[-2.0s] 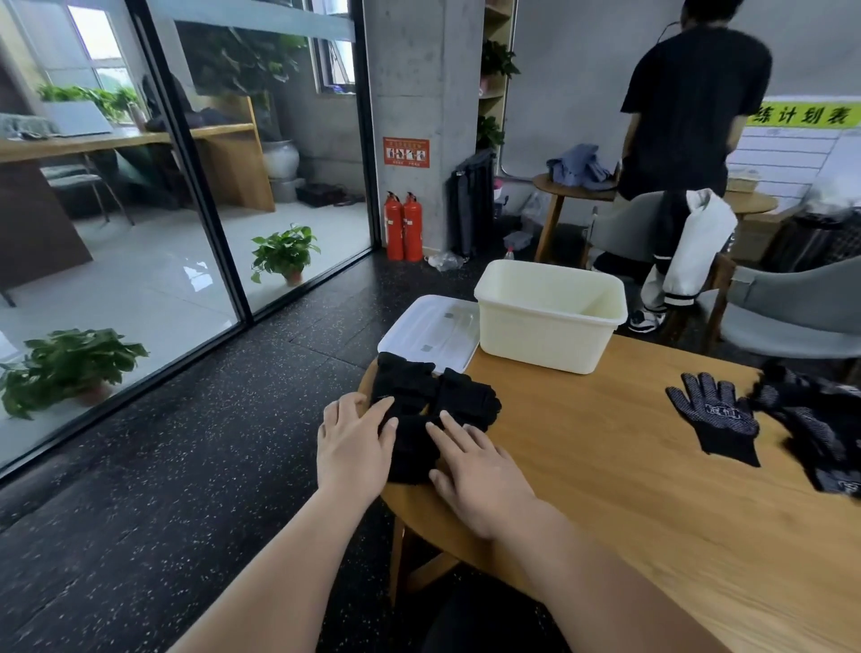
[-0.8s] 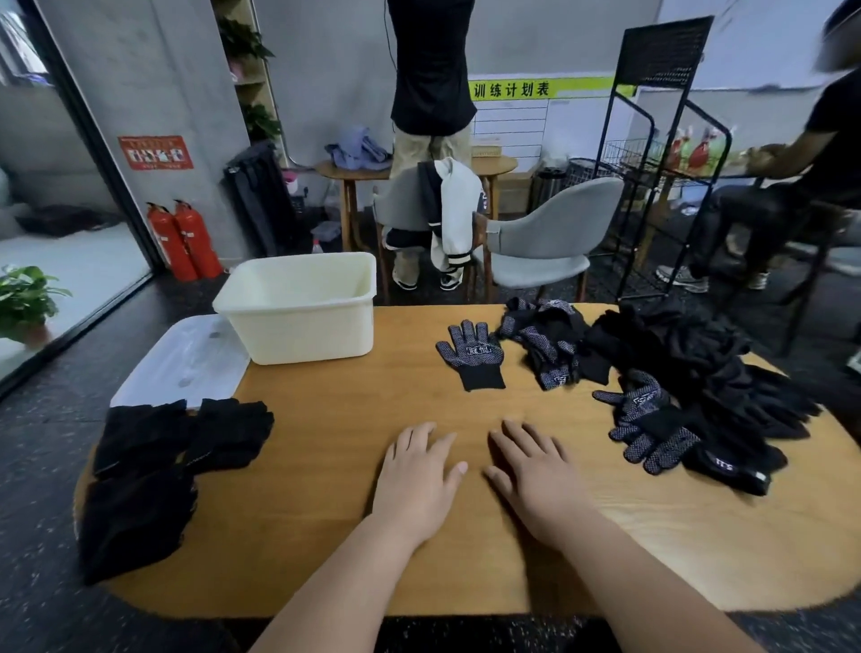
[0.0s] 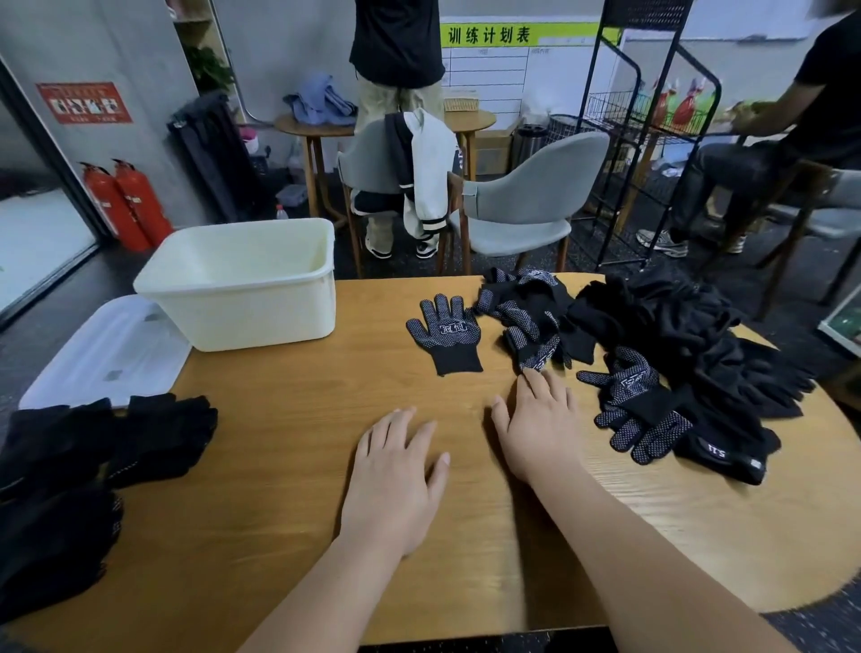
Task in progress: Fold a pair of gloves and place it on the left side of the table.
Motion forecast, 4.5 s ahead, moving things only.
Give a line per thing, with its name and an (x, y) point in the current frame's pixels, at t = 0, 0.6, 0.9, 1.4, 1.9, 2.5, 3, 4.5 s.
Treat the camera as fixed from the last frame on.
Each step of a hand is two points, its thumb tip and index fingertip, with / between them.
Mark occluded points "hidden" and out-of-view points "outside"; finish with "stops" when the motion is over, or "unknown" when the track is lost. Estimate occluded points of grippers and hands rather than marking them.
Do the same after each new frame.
black dotted work glove: (533, 350) (506, 383) (468, 416) (473, 444) (475, 453) (484, 453) (453, 442) (363, 419)
left hand: (443, 449)/(431, 419) (439, 451)/(428, 424) (439, 451)/(429, 428) (456, 463)/(440, 423) (461, 462)/(443, 417) (448, 461)/(439, 462) (409, 427)/(400, 410) (388, 474)/(386, 430)
right hand: (500, 394)/(522, 381) (497, 418)/(506, 381) (492, 429)/(486, 378) (513, 430)/(489, 410) (480, 437)/(484, 432) (501, 422)/(500, 422) (519, 422)/(522, 413) (452, 428)/(458, 382)

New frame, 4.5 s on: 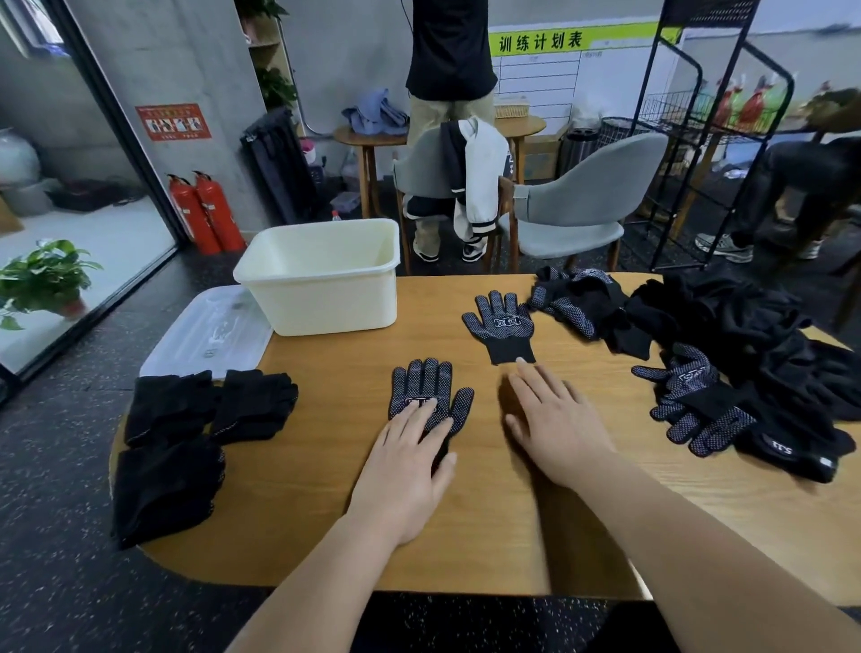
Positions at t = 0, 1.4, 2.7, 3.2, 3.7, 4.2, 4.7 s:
black dotted work glove: (428, 397) (423, 396) (420, 419) (419, 422) (430, 427) (463, 428) (548, 428)
black dotted work glove: (502, 326) (523, 398) (542, 434) (535, 428) stops
left hand: (451, 447)/(447, 409) (467, 460)/(460, 409) (448, 465)/(446, 449) (439, 459)/(444, 466) (447, 461)/(452, 456) (464, 476)/(468, 449) (509, 523)/(512, 469)
right hand: (509, 411)/(514, 370) (501, 407)/(517, 370) (523, 486)/(522, 472) (507, 478)/(509, 468) (469, 472)/(471, 462) (512, 421)/(509, 409) (567, 387)/(559, 376)

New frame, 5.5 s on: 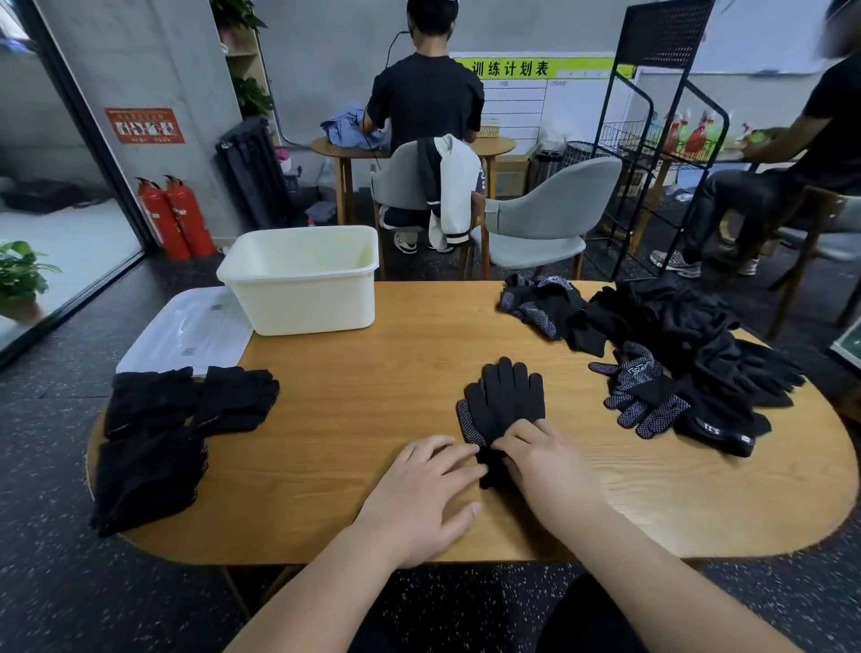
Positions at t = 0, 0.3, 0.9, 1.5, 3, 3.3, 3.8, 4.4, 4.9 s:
black dotted work glove: (507, 400) (504, 400) (502, 417) (495, 413) (483, 455) (485, 448) (477, 432) (476, 433) (477, 450)
left hand: (480, 499)/(485, 461) (479, 500)/(483, 465) (478, 497)/(483, 465) (483, 503)/(489, 467) (472, 473)/(448, 425) (477, 489)/(468, 435) (469, 487)/(469, 466) (477, 495)/(471, 456) (460, 471)/(457, 447)
right hand: (508, 464)/(494, 449) (520, 440)/(510, 422) (513, 486)/(497, 466) (491, 426)/(487, 403) (503, 453)/(510, 414) (493, 475)/(496, 446) (491, 484)/(492, 471) (500, 476)/(500, 465) (501, 476)/(502, 472)

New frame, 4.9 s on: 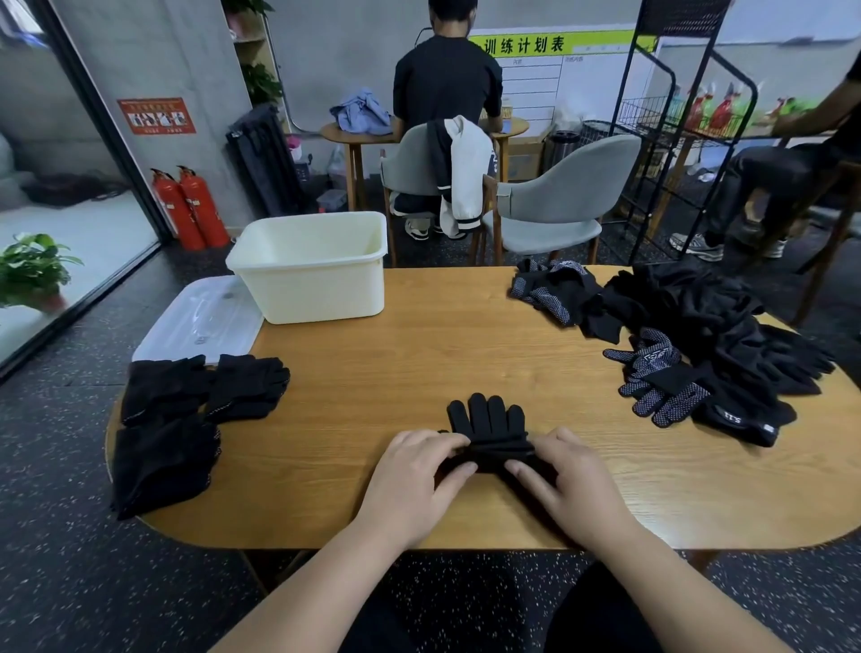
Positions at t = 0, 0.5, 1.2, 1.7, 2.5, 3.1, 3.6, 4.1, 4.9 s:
black dotted work glove: (487, 438) (489, 439) (492, 416) (484, 444) (398, 441) (285, 452) (258, 457) stops
left hand: (469, 458)/(467, 434) (461, 454)/(467, 422) (497, 493)/(490, 427) (471, 464)/(466, 432) (390, 462)/(387, 441) (278, 492)/(283, 463) (261, 486)/(253, 455) (339, 460)/(327, 421) (529, 428)/(518, 397)
right hand: (511, 464)/(512, 460) (511, 441)/(525, 429) (498, 442)/(500, 398) (511, 441)/(508, 429) (411, 473)/(412, 442) (290, 494)/(292, 450) (294, 485)/(289, 439) (398, 454)/(395, 423) (563, 427)/(569, 407)

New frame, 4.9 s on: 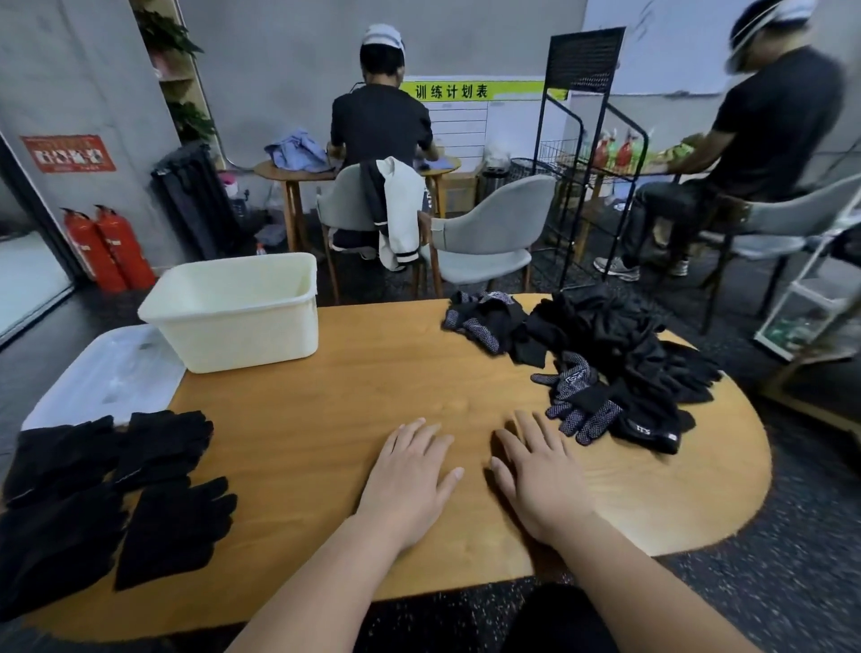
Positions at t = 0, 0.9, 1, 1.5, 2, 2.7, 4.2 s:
black dotted work glove: (572, 380) (565, 380) (562, 383) (478, 395) (482, 401) (473, 400) (470, 398)
black dotted work glove: (589, 419) (592, 417) (586, 417) (455, 436) (450, 439) (412, 419) (383, 394)
left hand: (460, 462)/(451, 430) (463, 458)/(452, 429) (462, 457)/(452, 429) (455, 456)/(447, 428) (453, 452)/(449, 430) (431, 451)/(421, 440) (377, 331)/(382, 331)
right hand: (492, 457)/(500, 435) (530, 413)/(546, 397) (523, 420)/(540, 403) (474, 455)/(469, 407) (487, 440)/(492, 424) (483, 452)/(483, 433) (483, 448)/(483, 434)

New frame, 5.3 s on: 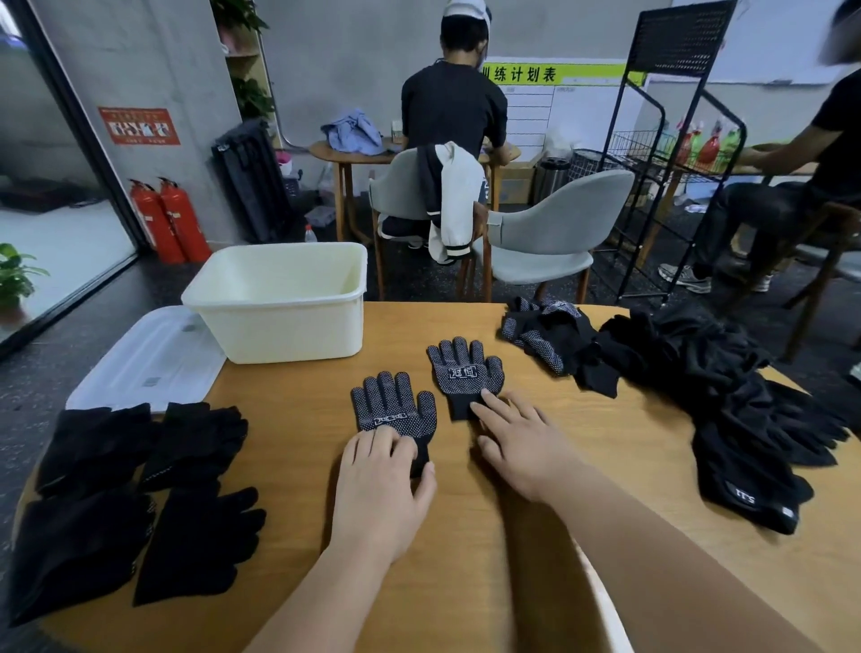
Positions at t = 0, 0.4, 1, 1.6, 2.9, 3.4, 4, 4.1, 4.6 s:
black dotted work glove: (465, 374) (453, 356) stops
black dotted work glove: (545, 347) (545, 347) (558, 353) (555, 360) (483, 377) stops
black dotted work glove: hidden hidden hidden hidden (557, 336) (557, 336) (562, 357) (560, 357) (565, 332)
right hand: (481, 430)/(476, 396) (535, 388)/(556, 372) (557, 398)/(552, 367) (569, 384)/(559, 378) (506, 401)/(501, 386) (536, 370)/(549, 351) (561, 382)/(573, 371) (561, 375)/(576, 360) (585, 306)/(572, 277)

